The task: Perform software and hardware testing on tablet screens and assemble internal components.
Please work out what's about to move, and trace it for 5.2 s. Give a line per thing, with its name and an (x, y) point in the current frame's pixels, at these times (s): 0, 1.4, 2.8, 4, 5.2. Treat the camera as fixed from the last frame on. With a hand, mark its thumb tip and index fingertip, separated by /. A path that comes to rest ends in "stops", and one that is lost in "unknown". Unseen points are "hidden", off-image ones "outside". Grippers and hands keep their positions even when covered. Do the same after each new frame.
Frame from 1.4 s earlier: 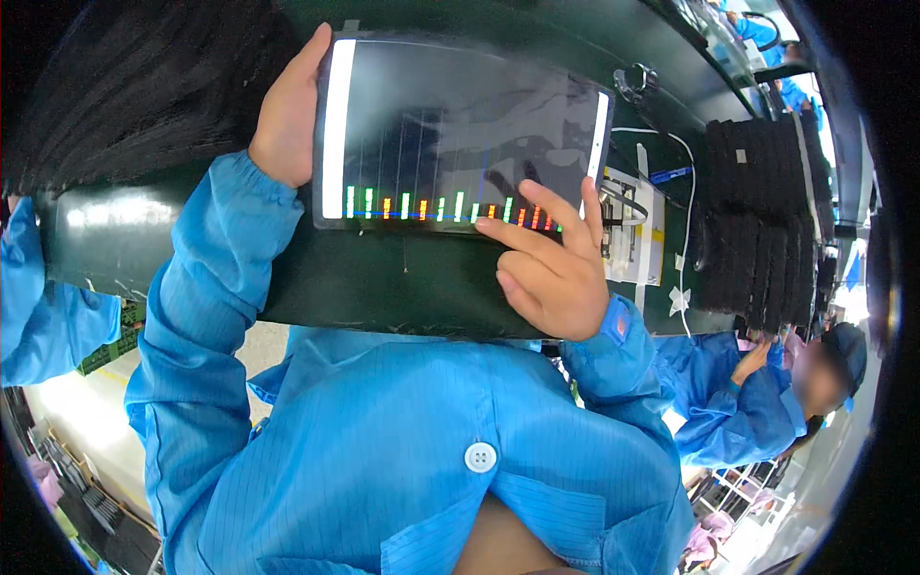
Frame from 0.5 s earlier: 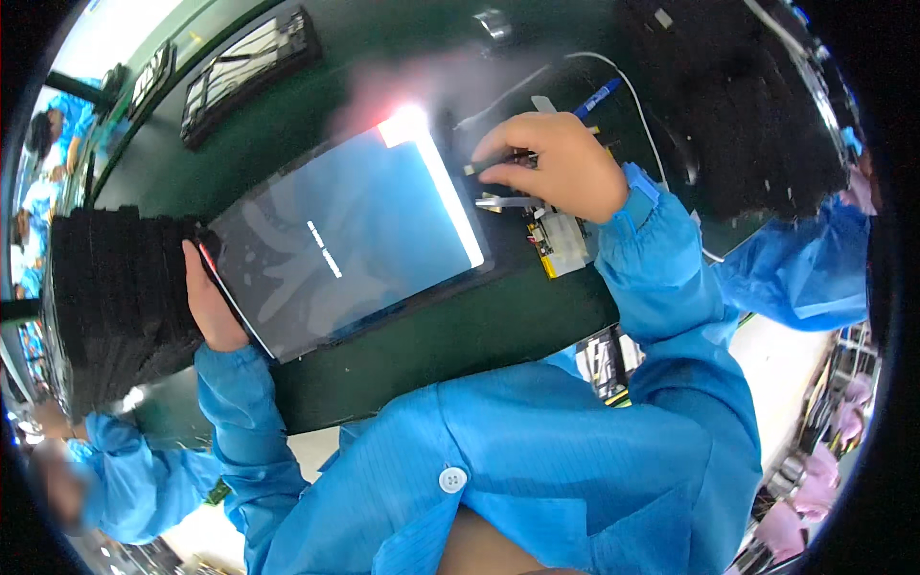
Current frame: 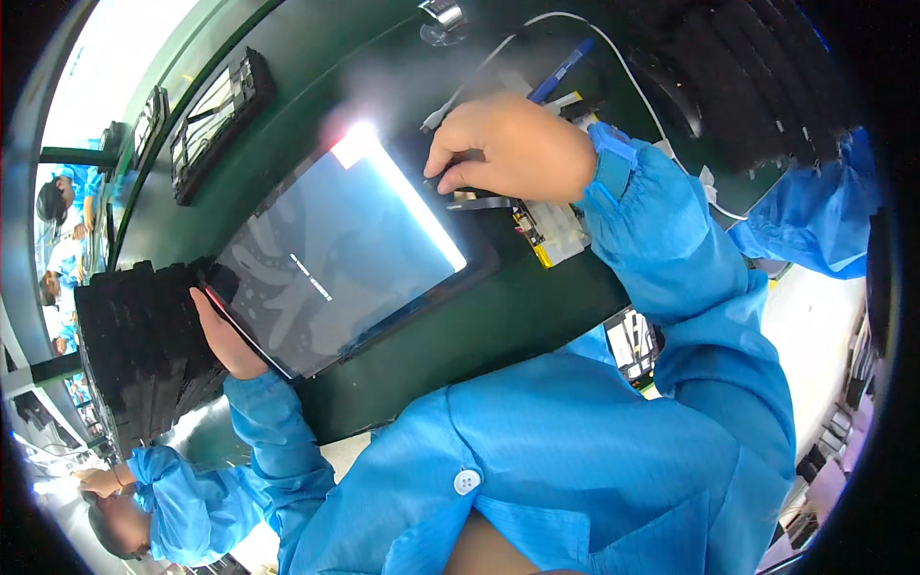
black test cable with metal plug: (460, 161) (527, 153) (467, 176) hidden (473, 160)
left hand: (198, 290)/(232, 259) (210, 275)/(246, 256) (205, 288)/(231, 255) (223, 244)/(257, 226) (216, 265)/(247, 256)
right hand: (450, 185)/(440, 168) (631, 71)/(617, 40) (457, 173)/(462, 171) (668, 86)/(663, 54) (522, 163)/(482, 143)

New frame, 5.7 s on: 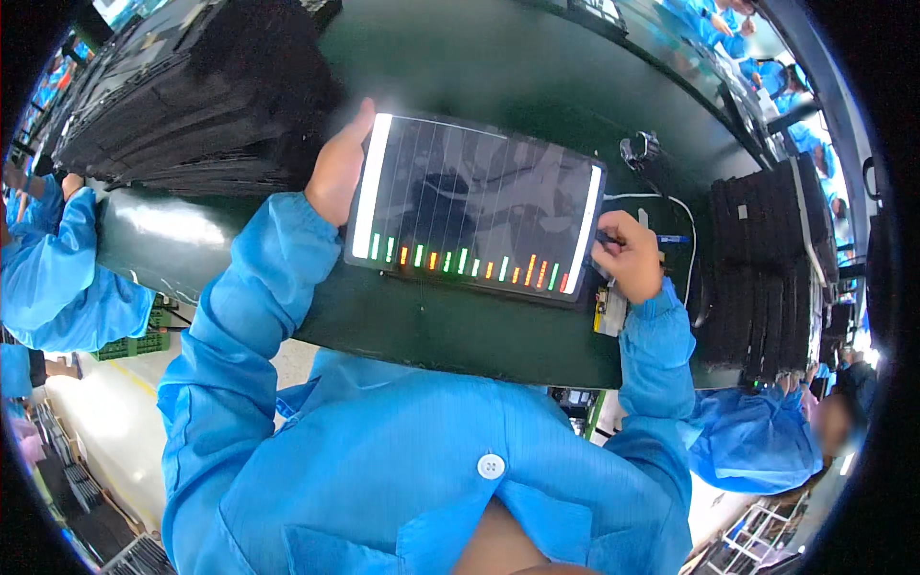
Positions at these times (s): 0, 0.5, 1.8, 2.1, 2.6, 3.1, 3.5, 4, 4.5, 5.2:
tablet screen assembly with protective film: (476, 207) (475, 204) (457, 209) (457, 206) (471, 207) (474, 202) (474, 202) (476, 203) (474, 194) (471, 194)
black test cable with metal plug: (611, 240) hidden (624, 225) (626, 224) (628, 226) (608, 243) (610, 236) (603, 228) (609, 250) (609, 250)
left hand: (373, 110)/(407, 131) (365, 104)/(411, 124) (341, 108)/(389, 123) (341, 110)/(389, 123) (364, 103)/(414, 121) (374, 102)/(415, 123) (380, 101)/(422, 126) (366, 105)/(401, 128) (357, 103)/(407, 121) (361, 100)/(408, 121)
right hand: (588, 245)/(593, 225) (559, 294)/(568, 291) (601, 237)/(600, 227) (601, 234)/(598, 225) (600, 239)/(595, 234) (614, 240)/(614, 232) (612, 240)/(612, 225) (594, 241)/(600, 226) (611, 207)/(628, 160) (646, 247)/(641, 242)

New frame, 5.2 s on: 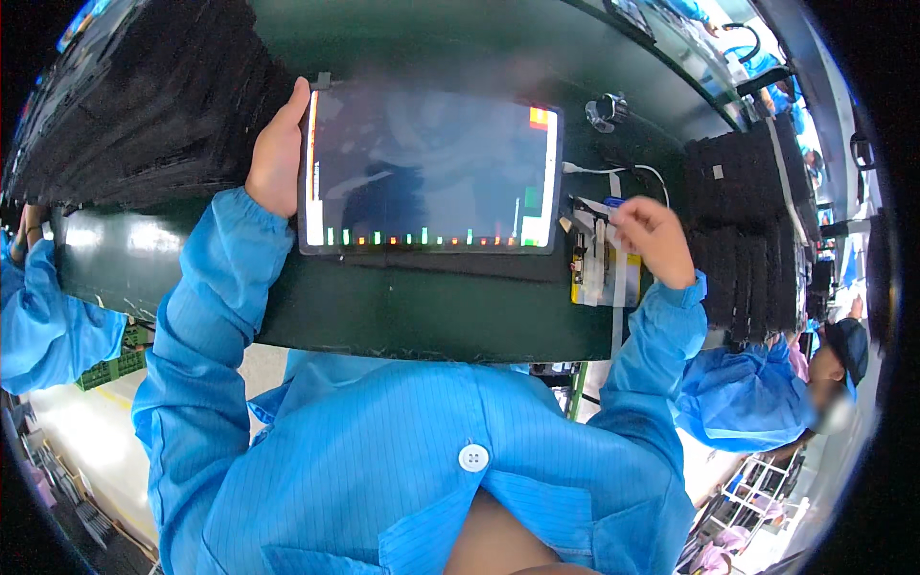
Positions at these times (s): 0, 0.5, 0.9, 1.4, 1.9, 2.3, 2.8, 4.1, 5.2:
tablet screen assembly with protective film: (431, 170) (431, 182) (430, 183) (430, 186) (429, 185) (425, 180) (477, 235) (469, 195) (449, 13)
blue marker pen: (615, 203) (615, 203) (615, 203) (615, 203) (615, 203) (615, 203) (628, 205) (617, 235) (627, 184)
left hand: (307, 83)/(359, 99) (307, 90)/(357, 108) (310, 89)/(356, 107) (309, 89)/(352, 102) (310, 89)/(354, 100) (322, 121)/(320, 94) (400, 284)/(438, 297) (422, 267)/(445, 239) (438, 47)/(448, 36)
right hand: (621, 211)/(615, 206) (615, 208)/(615, 203) (613, 207)/(614, 208) (571, 257)/(587, 242) (576, 240)/(590, 229) (613, 237)/(620, 210) (640, 214)/(639, 199) (558, 219)/(575, 227) (606, 73)/(621, 60)

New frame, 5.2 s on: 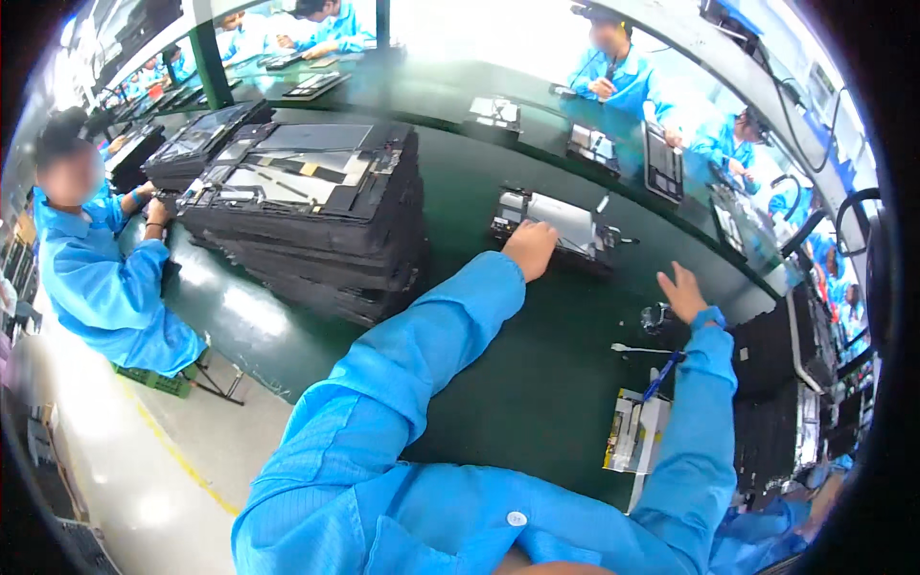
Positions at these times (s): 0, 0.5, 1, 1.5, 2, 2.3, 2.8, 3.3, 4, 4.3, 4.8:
tablet screen assembly with protective film: (553, 226) (502, 223) stops
tablet screen assembly with streaked protective film: (305, 165) (305, 165) (312, 156) (369, 138) (532, 416) (528, 407) (506, 437) (502, 443) (526, 394) (508, 412) (503, 407)
left hand: (540, 249)/(548, 241) (602, 291)/(611, 272) (201, 160)/(206, 172) (129, 184)/(181, 141) (444, 412)/(450, 370) (433, 387)/(423, 363) (436, 454)/(458, 445) (443, 465)/(453, 468) (435, 381)/(444, 348) (449, 388)/(456, 372) (430, 382)/(411, 380)
right hand: (662, 277)/(676, 262) (631, 218)/(649, 202) (400, 131)/(412, 149) (540, 145)/(526, 126) (637, 423)/(633, 384) (632, 412)/(624, 387) (628, 412)/(616, 394) (588, 456)/(571, 398) (674, 395)/(669, 368) (637, 399)/(637, 384) (631, 397)/(630, 385)

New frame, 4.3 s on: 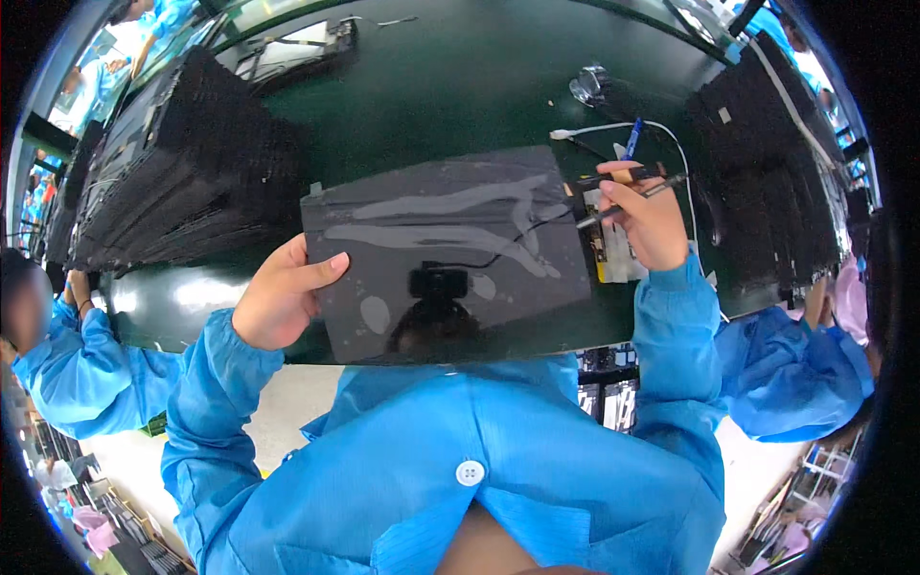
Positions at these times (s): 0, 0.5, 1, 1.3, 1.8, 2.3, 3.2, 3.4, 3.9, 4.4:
tablet screen assembly with streaked protective film: (448, 256) (446, 252) (453, 232) (444, 229) stops
left hand: (344, 257)/(355, 235) (338, 261)/(322, 270) (494, 309)/(525, 262) (468, 275)/(498, 243) (587, 263)/(586, 247) (582, 248)/(576, 240) (580, 233)/(577, 226) (587, 245)/(587, 243) (608, 257)/(607, 251) (612, 262)/(606, 263)
right hand: (607, 185)/(600, 167) (600, 186)/(594, 173) (665, 203)/(659, 197) (652, 218)/(645, 203) (630, 222)/(617, 203) (647, 225)/(637, 208) (619, 217)/(606, 211) (619, 224)/(626, 220) (629, 249)/(636, 237) (636, 255)/(643, 242)

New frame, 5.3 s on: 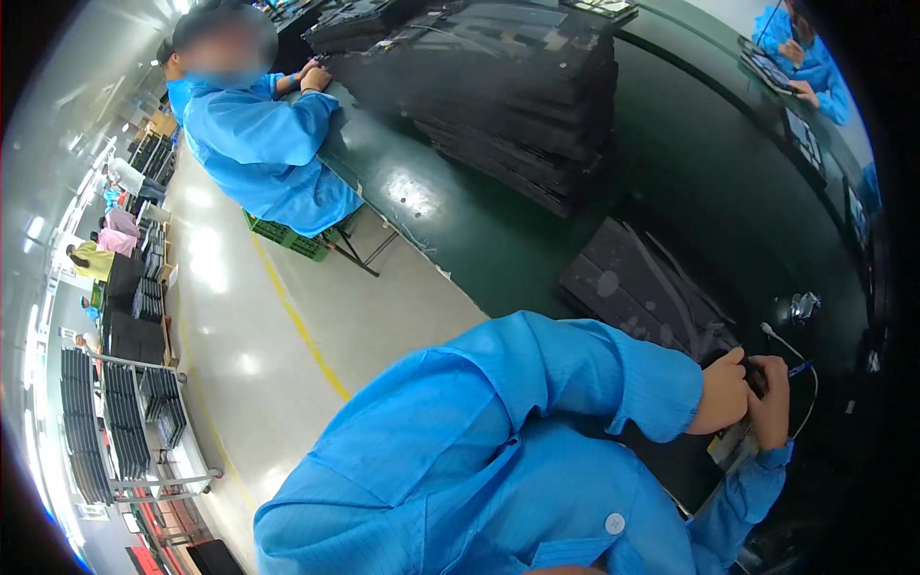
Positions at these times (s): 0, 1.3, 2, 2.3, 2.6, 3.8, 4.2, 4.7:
left hand: (722, 410)/(719, 408) (749, 415)/(753, 405) (731, 403)/(735, 394) (732, 397)/(735, 392) (736, 397)/(735, 392) (714, 370)/(723, 361) (714, 359)/(724, 350) (714, 362)/(720, 353)
right hand: (747, 389)/(758, 365) (753, 403)/(762, 391) (742, 401)/(746, 399) (741, 402)/(745, 400) (740, 406)/(745, 403) (737, 379)/(737, 378) (743, 372)/(740, 372) (728, 373)/(734, 376)

